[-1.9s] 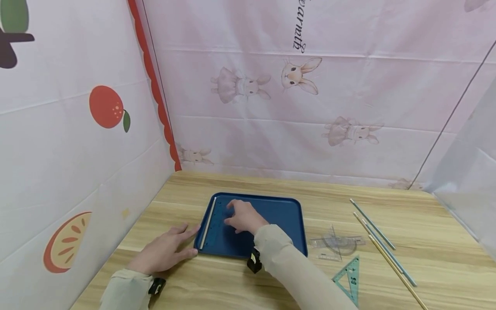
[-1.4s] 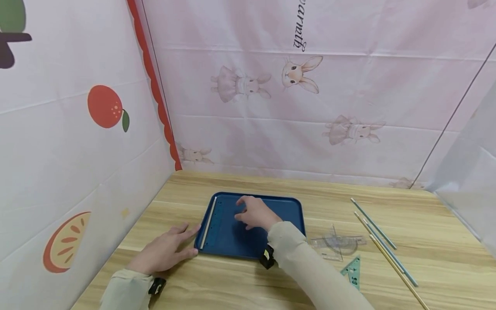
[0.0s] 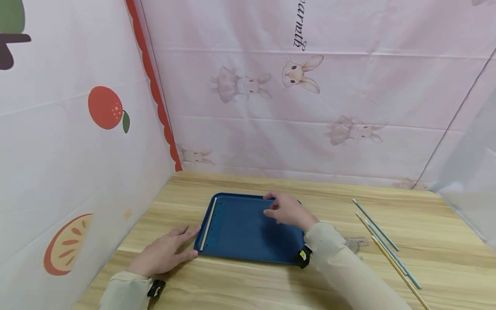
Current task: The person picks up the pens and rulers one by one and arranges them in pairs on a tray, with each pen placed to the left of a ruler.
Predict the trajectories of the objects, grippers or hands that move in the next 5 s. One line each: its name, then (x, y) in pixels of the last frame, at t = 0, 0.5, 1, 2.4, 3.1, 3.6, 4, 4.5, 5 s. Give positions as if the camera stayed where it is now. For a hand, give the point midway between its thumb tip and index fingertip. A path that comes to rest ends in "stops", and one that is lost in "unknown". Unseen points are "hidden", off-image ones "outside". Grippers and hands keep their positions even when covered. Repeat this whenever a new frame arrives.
right hand: (260, 206) (269, 204) (280, 204) (315, 202) (339, 200) (354, 200) (366, 202) (367, 210) (369, 214)

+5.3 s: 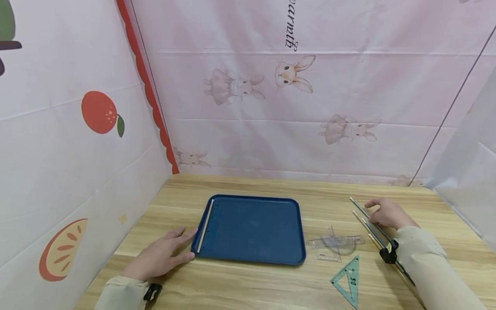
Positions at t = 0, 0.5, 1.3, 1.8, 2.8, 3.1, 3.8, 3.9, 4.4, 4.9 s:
teal pencil: (372, 222) (374, 222) (378, 221) (380, 221) (371, 223) (366, 222) (355, 217) (352, 217) (345, 215) (333, 213)
right hand: (365, 213) (365, 215) (368, 214) (369, 213) (365, 209) (361, 206) (349, 202) (348, 201) (340, 200) (327, 198)

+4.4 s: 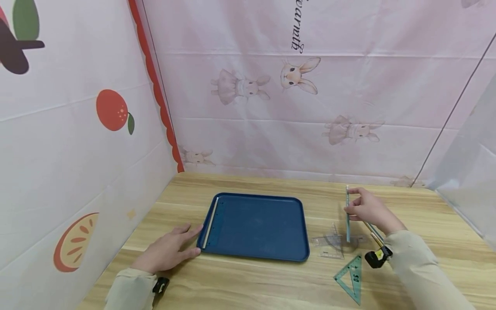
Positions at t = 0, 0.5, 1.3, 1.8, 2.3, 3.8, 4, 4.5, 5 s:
teal pencil: (348, 214) (336, 212) (318, 211) (307, 213) (296, 213) (270, 215) (268, 216) (260, 217) (251, 218)
right hand: (343, 199) (331, 197) (312, 197) (302, 199) (291, 200) (266, 202) (264, 202) (255, 202) (247, 204)

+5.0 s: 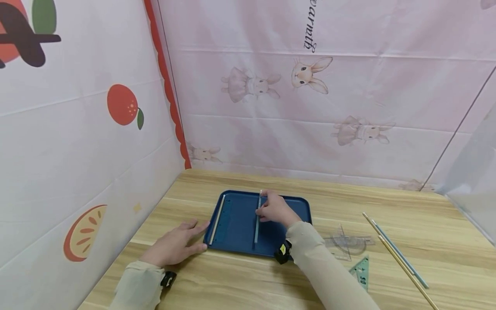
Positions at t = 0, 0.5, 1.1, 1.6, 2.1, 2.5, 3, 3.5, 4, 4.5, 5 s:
teal pencil: (258, 216) (249, 219) (239, 223) (232, 222) stops
right hand: (254, 202) (246, 204) (235, 208) (229, 207) (228, 206) (228, 207) (226, 210) (228, 208) (232, 205) (238, 204) (247, 204)

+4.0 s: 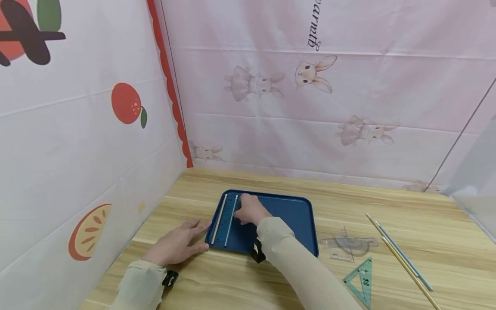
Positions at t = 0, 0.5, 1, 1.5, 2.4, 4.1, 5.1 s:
right hand: (234, 205) (240, 204) (249, 204) (259, 204) (283, 214) (330, 241) (353, 252)

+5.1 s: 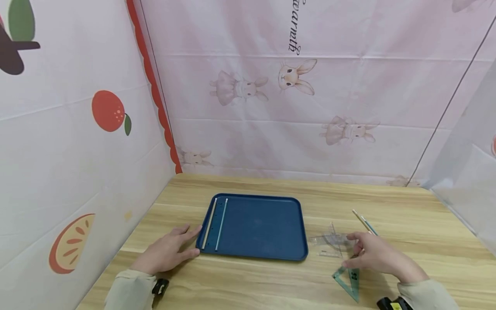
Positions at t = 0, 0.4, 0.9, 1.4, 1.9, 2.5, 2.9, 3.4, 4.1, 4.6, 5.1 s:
green triangle ruler: (350, 279) (350, 275) (348, 271) (348, 267) (349, 268) (348, 268) (348, 267) (349, 267) (348, 265) (346, 262) (346, 259)
right hand: (340, 248) (343, 253) (343, 251) (345, 253) (350, 256) (350, 256) (350, 257) (351, 255) (348, 251) (348, 252) (348, 246)

